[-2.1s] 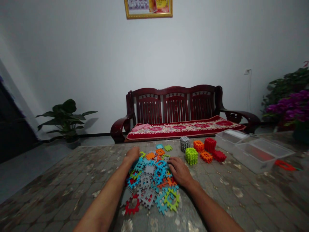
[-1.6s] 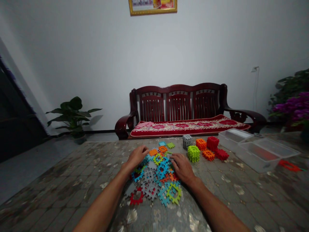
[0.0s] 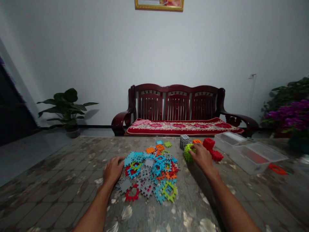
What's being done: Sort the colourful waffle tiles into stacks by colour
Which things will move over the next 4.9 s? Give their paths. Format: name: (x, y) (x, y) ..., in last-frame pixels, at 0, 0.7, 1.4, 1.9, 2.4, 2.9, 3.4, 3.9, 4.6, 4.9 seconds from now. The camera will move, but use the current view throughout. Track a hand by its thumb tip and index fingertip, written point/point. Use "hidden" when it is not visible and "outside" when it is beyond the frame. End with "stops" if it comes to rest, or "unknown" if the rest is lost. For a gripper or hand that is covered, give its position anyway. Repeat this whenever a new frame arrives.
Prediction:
pile of mixed waffle tiles: (150, 171) (153, 173) (149, 167) (151, 167) (152, 165) (147, 168) (146, 168) (149, 168) (143, 164) (142, 163)
green open-frame tile: (169, 191) (169, 191) (169, 191) (169, 191) (169, 191) (169, 191) (169, 191) (169, 191) (179, 194) (176, 175)
orange window tile: hidden hidden (170, 179) (170, 179) (170, 179) (170, 179) (170, 179) (170, 179) (165, 179) (164, 184)
left hand: (121, 161)/(124, 159) (146, 175)/(145, 155) (161, 182)/(162, 164) (152, 164)/(157, 153) (151, 174)/(153, 165) (170, 196)/(169, 175) (168, 187)/(170, 179) (146, 161)/(149, 156) (163, 185)/(167, 180) (158, 171)/(163, 169)
right hand: (190, 150)/(190, 149) (170, 161)/(171, 154) (167, 161)/(166, 153) (164, 149)/(162, 144) (170, 163)/(169, 155) (167, 167)/(168, 164) (167, 162)/(166, 159) (162, 154)/(160, 150) (187, 202)/(181, 186) (176, 179)/(176, 173)

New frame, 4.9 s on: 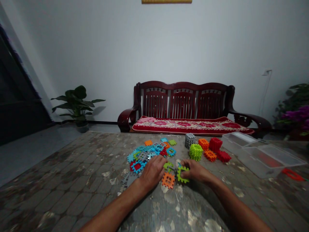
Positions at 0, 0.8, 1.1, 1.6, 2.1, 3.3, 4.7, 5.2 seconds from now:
pile of mixed waffle tiles: (147, 159) (149, 166) (148, 166) (148, 169) (149, 168) (149, 167) (149, 168) (147, 167)
green open-frame tile: (183, 174) (174, 182) stops
left hand: (163, 168)/(167, 166) (128, 157)/(130, 154) (127, 156)/(129, 153) (132, 157)/(132, 152) (133, 153)/(134, 148) (126, 158)/(125, 153) (126, 161)/(129, 158) (126, 161)/(129, 158)
right hand: (181, 177)/(180, 171) (165, 142)/(164, 141) (167, 145)/(165, 148) (168, 152)/(164, 150) (167, 157)/(166, 153) (167, 162)/(166, 160) (169, 158)/(165, 154) (148, 191)/(150, 184)

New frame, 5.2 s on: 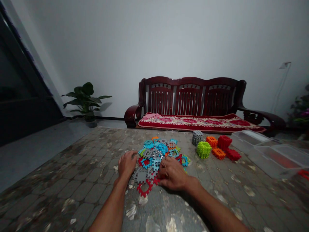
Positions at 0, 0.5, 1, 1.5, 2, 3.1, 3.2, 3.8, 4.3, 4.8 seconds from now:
right hand: (157, 185)/(159, 179) (155, 183)/(159, 177) (159, 169)/(162, 172) (155, 186)/(161, 170) (169, 168)/(169, 159) (233, 153)/(238, 151) (232, 153)/(238, 152) (233, 152)/(242, 149) (218, 153)/(222, 148) (219, 153)/(225, 147)

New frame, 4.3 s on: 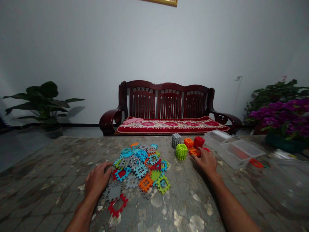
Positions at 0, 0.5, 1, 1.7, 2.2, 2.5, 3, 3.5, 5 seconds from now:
left hand: (110, 166)/(112, 165) (109, 167)/(111, 165) (109, 167)/(112, 165) (109, 168)/(112, 164) (113, 168)/(117, 165) (112, 168)/(117, 165) (113, 168)/(118, 165) (115, 170)/(121, 168) (117, 176)/(114, 170)
right hand: (194, 154)/(198, 148) (195, 153)/(200, 147) (192, 142)/(197, 137) (186, 142)/(185, 139) (150, 160)/(147, 156) (143, 161)/(142, 152) (151, 162)/(149, 162) (152, 158)/(148, 157) (165, 167)/(162, 159)

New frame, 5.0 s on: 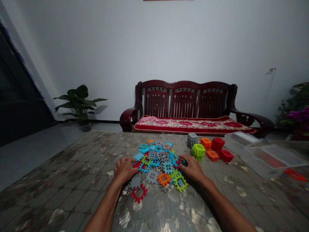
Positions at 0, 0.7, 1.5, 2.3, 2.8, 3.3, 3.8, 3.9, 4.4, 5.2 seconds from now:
pile of mixed waffle tiles: (157, 166) (157, 166) (157, 166) (157, 166) (157, 166) (157, 166) (156, 165) (156, 165) (153, 164) (151, 167)
solid red waffle tile: (137, 166) (139, 168) (162, 164) (216, 141) (227, 152) (225, 152) (227, 153) stops
left hand: (136, 168)/(134, 162) (135, 163)/(135, 166) (154, 166)/(156, 168) (130, 156)/(130, 153) (126, 157)/(127, 156) (129, 157)/(130, 155) (131, 158)/(133, 156) stops
right hand: (180, 165)/(178, 157) (180, 164)/(178, 159) (165, 172)/(164, 160) (212, 144)/(215, 140) (227, 155)/(232, 151) (221, 153)/(219, 149) (174, 189)/(173, 160) (172, 185)/(172, 159) (163, 171)/(164, 162) (167, 164)/(162, 159)

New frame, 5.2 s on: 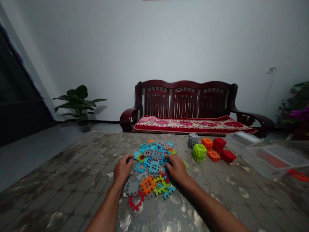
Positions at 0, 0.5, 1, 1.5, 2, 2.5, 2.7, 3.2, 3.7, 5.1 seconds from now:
green open-frame tile: (160, 186) (160, 186) (160, 186) (160, 186) (160, 186) (159, 185) (159, 184) (167, 167) (181, 163) (179, 166)
right hand: (168, 165)/(163, 160) (169, 160)/(166, 151) (170, 159)/(169, 153) (183, 158)/(180, 153) (185, 174)/(180, 162) (162, 200)/(158, 174) (160, 200)/(158, 175) (170, 163)/(167, 159) (182, 163)/(182, 155) (198, 148)/(202, 141)

